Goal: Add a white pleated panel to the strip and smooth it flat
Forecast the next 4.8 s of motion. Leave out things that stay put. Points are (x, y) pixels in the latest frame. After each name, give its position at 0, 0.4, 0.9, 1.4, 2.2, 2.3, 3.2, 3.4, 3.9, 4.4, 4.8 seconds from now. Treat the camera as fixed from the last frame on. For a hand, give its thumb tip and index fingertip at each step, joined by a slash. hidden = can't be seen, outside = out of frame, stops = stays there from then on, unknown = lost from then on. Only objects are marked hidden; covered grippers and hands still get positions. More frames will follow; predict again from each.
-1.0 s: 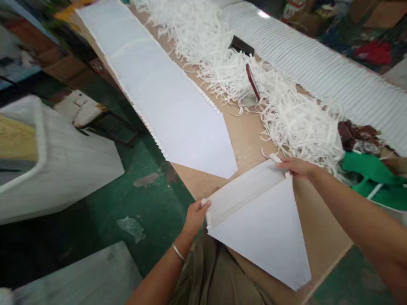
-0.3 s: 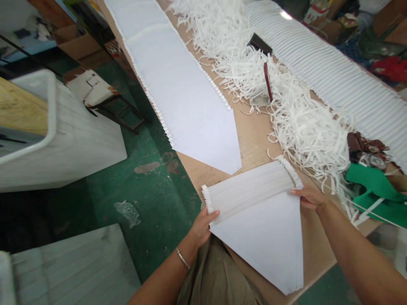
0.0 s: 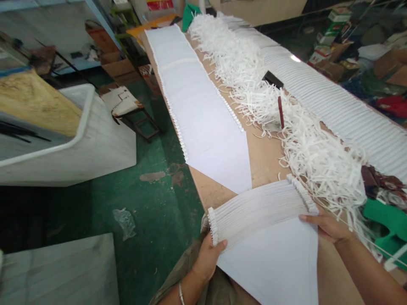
white pleated panel: (267, 241) (239, 186) (228, 172) (226, 167) (224, 170) (223, 173) (229, 176) (229, 171) (226, 168) (235, 179) (241, 187)
left hand: (229, 241)/(226, 226) (206, 191)/(204, 182) (190, 162)/(194, 165) (194, 160)/(191, 166) (196, 162)/(191, 166) (196, 162)/(191, 166) (181, 146)/(181, 148) (186, 139)/(181, 131) (196, 145)/(194, 134) (211, 167)/(215, 155) (212, 167)/(216, 154)
right hand: (300, 217)/(291, 201) (263, 161)/(258, 155) (246, 139)/(246, 142) unknown

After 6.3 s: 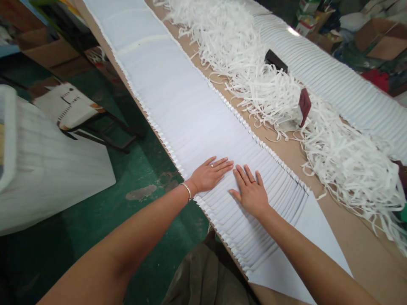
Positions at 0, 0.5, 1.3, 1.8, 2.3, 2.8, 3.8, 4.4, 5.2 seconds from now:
white pleated panel: (280, 229) (279, 227) (287, 235) (290, 238) (292, 240) (296, 245) (304, 252) (306, 258) (320, 267)
left hand: (223, 176)/(233, 169) (224, 178)/(234, 169) (228, 184)/(238, 175) (233, 191)/(244, 181) (237, 196)/(249, 187) (242, 203)/(254, 193) (253, 217)/(266, 207) (259, 227)/(272, 216) (277, 244)/(287, 228)
right hand: (231, 190)/(234, 170) (237, 192)/(239, 172) (241, 200)/(245, 180) (246, 204)/(251, 183) (252, 209)/(257, 188) (256, 216)/(260, 195) (267, 228)/(273, 206) (274, 236)/(280, 214) (293, 254)/(308, 233)

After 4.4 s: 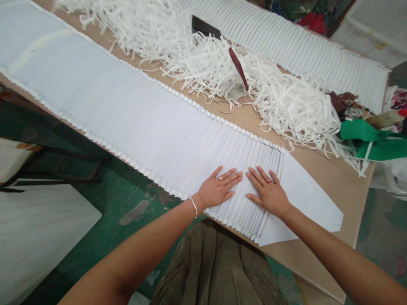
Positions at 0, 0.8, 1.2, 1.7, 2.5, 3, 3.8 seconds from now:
white pleated panel: (273, 199) (286, 201) (289, 199) (288, 202) (290, 203) (293, 204) (301, 208)
left hand: (233, 192)/(241, 179) (252, 199)/(257, 183) (258, 198)/(262, 182) (257, 197)/(262, 182) (258, 197)/(264, 182) (275, 209)/(281, 195) (278, 212)/(282, 196)
right hand: (249, 194)/(247, 174) (267, 201)/(272, 179) (266, 199)/(266, 179) (265, 199)/(265, 178) (277, 203)/(279, 182) (285, 205)/(289, 185) (285, 209)/(286, 189)

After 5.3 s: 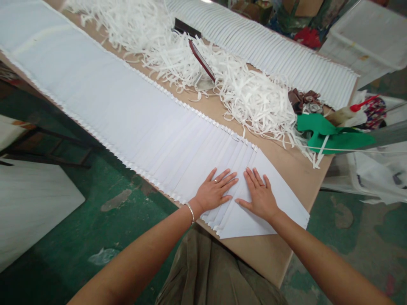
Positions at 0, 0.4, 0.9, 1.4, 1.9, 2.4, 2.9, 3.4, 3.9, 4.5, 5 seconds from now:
white pleated panel: (245, 193) (243, 192) (238, 194) (234, 192) (226, 193) (204, 181) (189, 170) (194, 164) (197, 165) (234, 193) (243, 193)
right hand: (238, 198)/(245, 172) (238, 196)/(243, 171) (225, 179)/(228, 158) (211, 162)/(215, 145) (204, 151)/(210, 135) (176, 132)/(181, 117) (165, 130)/(171, 115) (166, 135)/(171, 119) (167, 135)/(174, 121) (220, 198)/(228, 178) (246, 219)/(257, 199)

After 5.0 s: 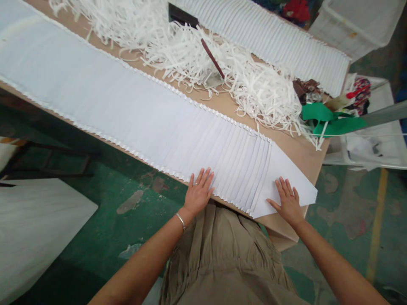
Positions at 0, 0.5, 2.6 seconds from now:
white pleated panel: (262, 178) (264, 177) outside
glue bottle with red nozzle: (338, 103) (338, 103) (316, 169)
left hand: (212, 189)/(214, 174) (256, 209)/(261, 195) (284, 213)/(260, 177)
right hand: (270, 197)/(277, 181) (276, 197)/(283, 181) outside

